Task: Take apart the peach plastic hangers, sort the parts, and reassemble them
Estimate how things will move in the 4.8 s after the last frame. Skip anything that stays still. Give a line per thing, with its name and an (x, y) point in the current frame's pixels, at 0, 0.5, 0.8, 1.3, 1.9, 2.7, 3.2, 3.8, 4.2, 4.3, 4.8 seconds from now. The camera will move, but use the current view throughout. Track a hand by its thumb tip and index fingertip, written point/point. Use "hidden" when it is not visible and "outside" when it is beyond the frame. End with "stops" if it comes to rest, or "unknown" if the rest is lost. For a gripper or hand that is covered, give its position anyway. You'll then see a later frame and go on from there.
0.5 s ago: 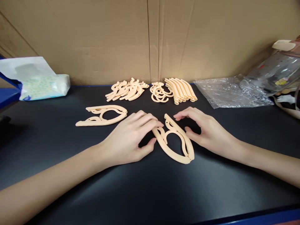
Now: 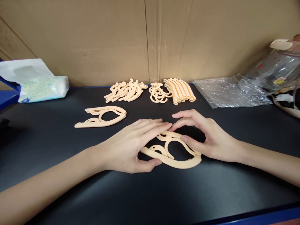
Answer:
peach folding hanger: (172, 149) (164, 126) (165, 126) (164, 126) (112, 103) (104, 113) (103, 114) (102, 112) (100, 110) stops
left hand: (157, 157)/(172, 127) (156, 137)/(163, 114) (156, 137)/(161, 113) (156, 137)/(163, 115) (106, 112)/(107, 94) (92, 123)/(97, 102) (91, 125)/(95, 99) (91, 122)/(93, 99) (95, 117)/(98, 91) (107, 116)/(112, 97) (152, 107)/(152, 97)
right hand: (181, 136)/(172, 118) (181, 119)/(175, 111) (181, 120)/(175, 110) (182, 119)/(174, 109) (182, 116)/(177, 103) (180, 118)/(174, 109) (181, 119)/(174, 112) (181, 120)/(174, 114) stops

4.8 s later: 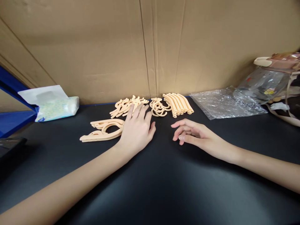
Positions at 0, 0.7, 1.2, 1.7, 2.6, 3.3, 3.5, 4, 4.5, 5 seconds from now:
peach notched hanger end piece: hidden (139, 103) (146, 98) (177, 144) (170, 147) (168, 147) (170, 147) stops
peach notched hanger end piece: hidden hidden hidden hidden (133, 109) (145, 119) (155, 131) (160, 138) stops
left hand: (154, 121)/(153, 113) (151, 115)/(144, 106) (150, 122)/(146, 105) (155, 148)/(164, 143) (135, 112)/(131, 113) (139, 124)/(138, 127) (145, 138)/(144, 141) (149, 141)/(149, 145) (156, 150)/(164, 148) (156, 150)/(163, 150)
right hand: (179, 135)/(172, 129) (179, 136)/(172, 131) (179, 137)/(173, 129) (178, 137)/(173, 137) (174, 144)/(172, 146) (174, 143)/(169, 143) (176, 143)/(167, 135) (176, 142)/(172, 133) (189, 116)/(183, 113) (192, 108)/(187, 108)

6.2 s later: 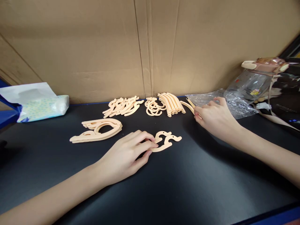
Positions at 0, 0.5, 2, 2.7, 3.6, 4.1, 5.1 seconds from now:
peach notched hanger end piece: (166, 144) (167, 147) (171, 161) stops
peach notched hanger end piece: (157, 139) (159, 142) (159, 154) stops
peach curved hanger arm: (189, 107) (192, 110) (158, 136) (156, 135) (157, 130) stops
peach curved hanger arm: (192, 104) (194, 105) (162, 124) (159, 127) stops
peach hanger hook: hidden hidden hidden hidden hidden (149, 109) (168, 140)
clear plastic bag: (223, 102) (225, 103) (224, 114) stops
left hand: (150, 149)/(158, 150) (150, 153)/(159, 154) (148, 140)/(151, 132) (146, 139)/(151, 128) (143, 134)/(147, 128) (143, 115)/(147, 111) (164, 154)/(167, 153)
right hand: (198, 113)/(200, 116) (204, 110)/(201, 111) (176, 135)/(178, 134) (174, 136)/(173, 134) (173, 131)/(174, 132) (174, 133)/(174, 133) (177, 135)/(168, 126)

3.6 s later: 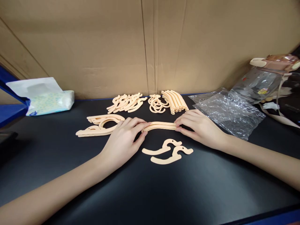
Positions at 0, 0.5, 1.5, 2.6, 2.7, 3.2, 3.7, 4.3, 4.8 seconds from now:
peach curved hanger arm: (160, 127) (160, 127) (162, 127) (162, 127) (162, 127) (160, 129) (158, 130) (136, 146) (142, 139)
peach hanger hook: hidden (152, 106) (171, 136) (171, 128) (171, 120) (177, 114) (178, 113) (177, 113) (176, 114)
left hand: (146, 131)/(151, 125) (147, 111)/(151, 107) (168, 149)/(170, 149) (154, 131)/(155, 133) (151, 130)/(149, 130) (150, 132)/(143, 134) (145, 119)/(143, 119) (146, 120)/(151, 120) (149, 136)/(152, 121)
right hand: (176, 128)/(177, 129) (177, 130)/(177, 130) (180, 132)/(171, 122) (181, 127)/(180, 130) (184, 122)/(183, 125) (184, 116)/(183, 115) (181, 121)/(178, 118) (178, 135)/(185, 130) (175, 136)/(177, 131)

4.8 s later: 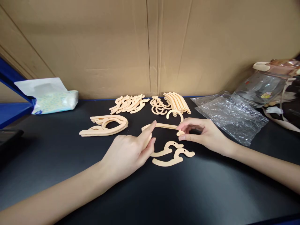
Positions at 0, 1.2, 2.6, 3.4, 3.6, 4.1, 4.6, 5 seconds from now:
peach curved hanger arm: (145, 141) (150, 134) (150, 135) (150, 135) (147, 132) (143, 135) (147, 139) (149, 138)
peach hanger hook: (179, 117) (167, 125) (167, 127) (166, 124) (162, 120) (156, 116) (161, 115) (158, 118)
left hand: (151, 138)/(154, 123) (156, 135)/(160, 119) (156, 138)/(160, 122) (155, 136)/(159, 119) (153, 132)/(155, 118) (151, 133)/(149, 131) (157, 141)/(154, 139) (154, 140)/(155, 139)
right hand: (178, 139)/(179, 133) (178, 142)/(171, 137) (178, 142)/(170, 133) (179, 141)/(168, 141) (175, 135)/(167, 137) (165, 131)/(161, 134) (164, 132)/(163, 132) (162, 138)/(164, 137)

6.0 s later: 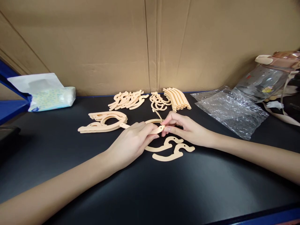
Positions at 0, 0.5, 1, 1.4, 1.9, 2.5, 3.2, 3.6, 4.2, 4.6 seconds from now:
peach curved hanger arm: (151, 132) (151, 134) (150, 133) (147, 133) (143, 129) (132, 129) (137, 136) stops
peach curved hanger arm: (157, 121) (157, 121) (157, 121) (157, 121) (164, 121) (163, 127) (168, 128) (169, 128) (169, 129) (169, 132)
peach hanger hook: (158, 115) (163, 115) (164, 115) (159, 111) (156, 103) (149, 104) (156, 112) (157, 112) (159, 116) (160, 114)
left hand: (155, 133)/(156, 137) (157, 136)/(161, 130) (156, 134)/(160, 130) (154, 134)/(156, 126) (149, 128)/(150, 121) (148, 119)/(146, 124) (153, 126)/(153, 132) (154, 128)/(154, 132) (154, 131)/(155, 137) (156, 132)/(156, 135)
right hand: (164, 130)/(165, 128) (165, 132)/(166, 131) (163, 133)/(156, 122) (169, 121)/(166, 116) (167, 123)/(164, 116) (166, 122)/(174, 129) (164, 129)/(180, 128) (165, 129)/(179, 128) (166, 130)/(177, 127) (166, 132)/(178, 130)

